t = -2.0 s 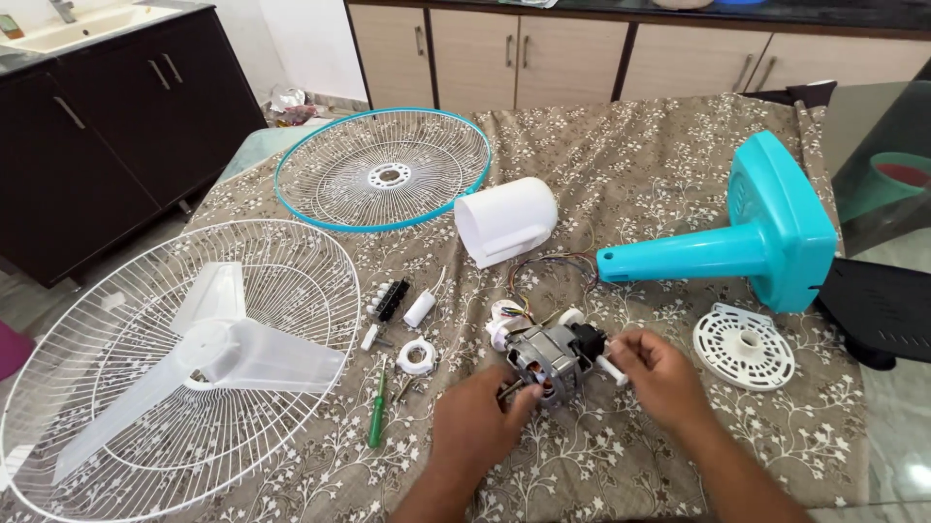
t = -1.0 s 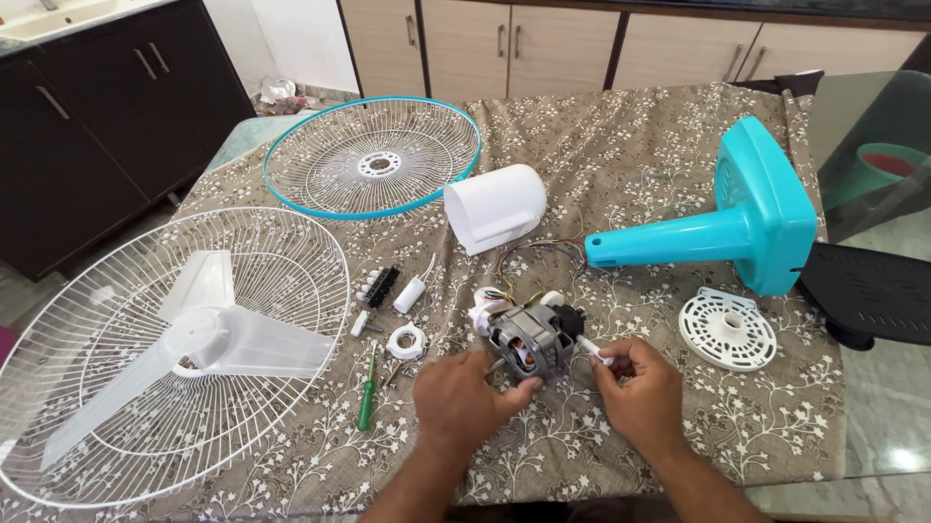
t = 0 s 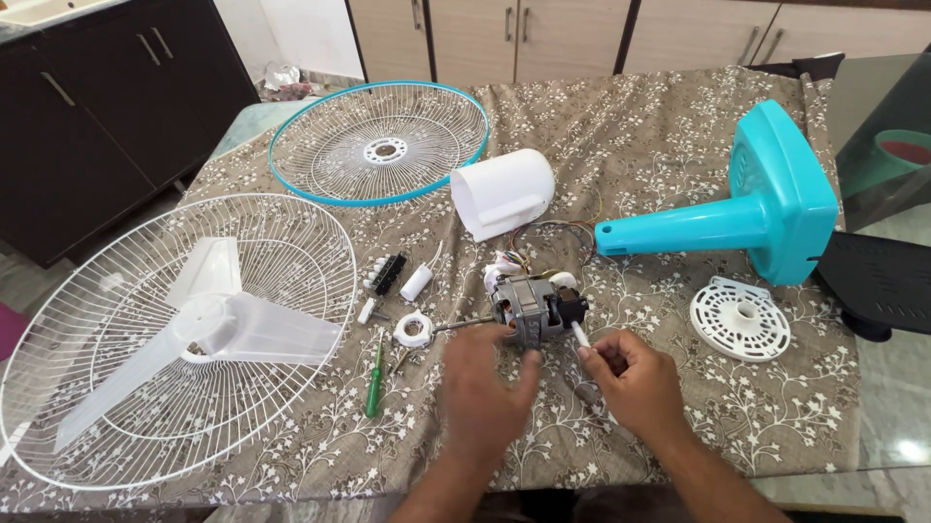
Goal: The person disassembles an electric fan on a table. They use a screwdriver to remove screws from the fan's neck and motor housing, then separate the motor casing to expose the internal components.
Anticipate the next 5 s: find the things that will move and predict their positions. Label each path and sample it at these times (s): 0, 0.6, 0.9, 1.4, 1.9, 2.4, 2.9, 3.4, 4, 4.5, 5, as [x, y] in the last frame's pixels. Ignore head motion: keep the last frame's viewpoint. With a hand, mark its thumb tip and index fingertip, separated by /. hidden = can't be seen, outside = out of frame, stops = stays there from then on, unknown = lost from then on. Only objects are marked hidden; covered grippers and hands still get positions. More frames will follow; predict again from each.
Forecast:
left hand: [535, 355]/[505, 326] [572, 328]/[600, 327] [572, 322]/[599, 324] [568, 327]/[592, 327] stops

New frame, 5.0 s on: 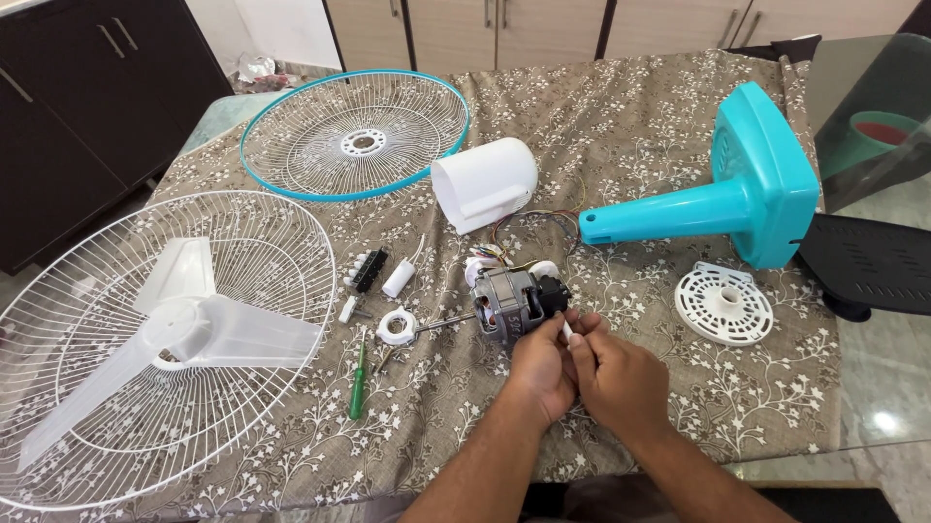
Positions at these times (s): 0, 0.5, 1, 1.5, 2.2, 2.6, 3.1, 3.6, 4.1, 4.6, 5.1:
white plastic oscillation knob: [567, 331] [569, 332] [570, 337] [570, 334] [572, 334] [571, 335] [570, 335] [582, 332] [556, 357] [404, 333] [362, 302]
left hand: [555, 317]/[576, 316] [555, 317]/[578, 315] [557, 316]/[580, 315] [555, 316]/[577, 316] [558, 315]/[580, 314] [558, 314]/[580, 315] [556, 316]/[578, 315] [559, 317]/[586, 318] [561, 361]/[565, 353] [412, 342]/[414, 325] [395, 340]/[365, 302]
right hand: [570, 339]/[579, 346] [565, 344]/[583, 334] [565, 349]/[584, 336] [566, 342]/[582, 341] [565, 348]/[584, 331] [565, 347]/[584, 335] [566, 350]/[584, 343] [589, 342]/[598, 340] [561, 363]/[569, 346] [551, 364]/[565, 360] [553, 365]/[565, 364]

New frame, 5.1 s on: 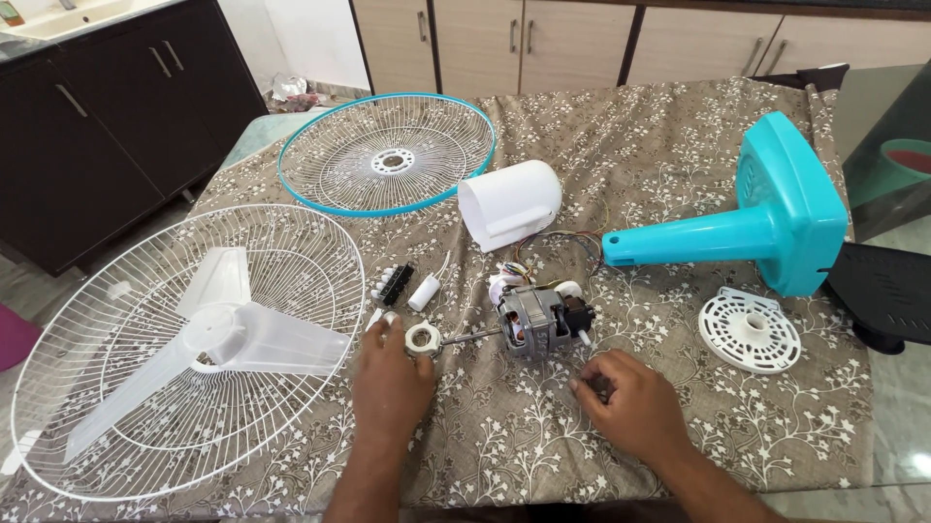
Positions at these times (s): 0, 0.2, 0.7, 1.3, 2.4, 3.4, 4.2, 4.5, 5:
green-handled screwdriver: [382, 398] [382, 398] [382, 398] [382, 398] [382, 398] hidden [377, 387] [514, 394] [657, 354]
left hand: [421, 357]/[393, 318] [460, 354]/[443, 318] [515, 366]/[475, 320] [516, 361]/[479, 320] [516, 364]/[482, 326] [445, 370]/[424, 351] [383, 400]/[361, 367] [511, 415]/[505, 381] [610, 370]/[603, 356]
right hand: [576, 387]/[589, 387] [583, 378]/[591, 378] [574, 355]/[573, 289] [577, 349]/[575, 304] [581, 342]/[592, 343] [578, 342]/[591, 340] [603, 326]/[595, 336] [607, 330]/[598, 344] [673, 323]/[642, 334]

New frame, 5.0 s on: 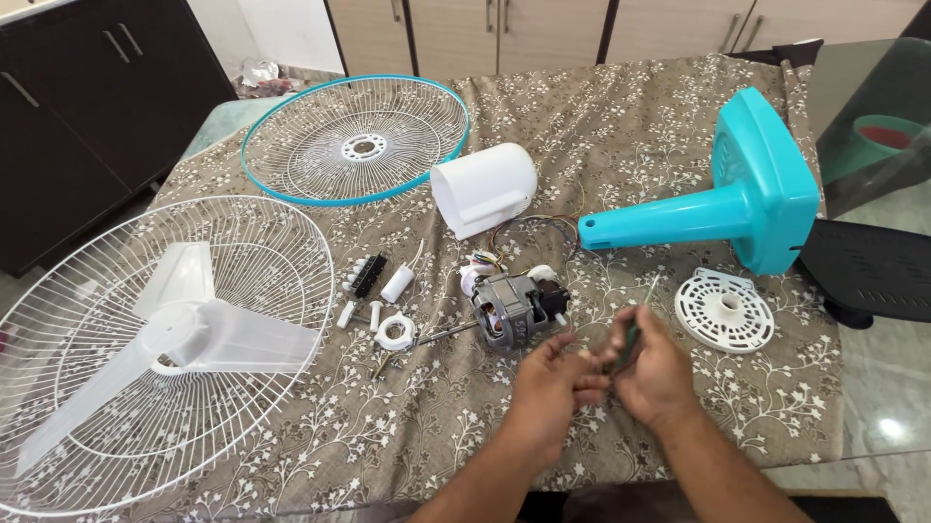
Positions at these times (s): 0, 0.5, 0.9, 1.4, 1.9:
green-handled screwdriver: [633, 337] [638, 325] [630, 326] [597, 336] [586, 331]
left hand: [585, 354]/[579, 340] [574, 324]/[562, 317] [540, 312]/[563, 308] [536, 306]/[582, 298] [539, 310]/[583, 302]
right hand: [648, 305]/[618, 318] [646, 305]/[626, 290] [642, 312]/[611, 293] [595, 332]/[588, 312] [575, 337]/[580, 313]

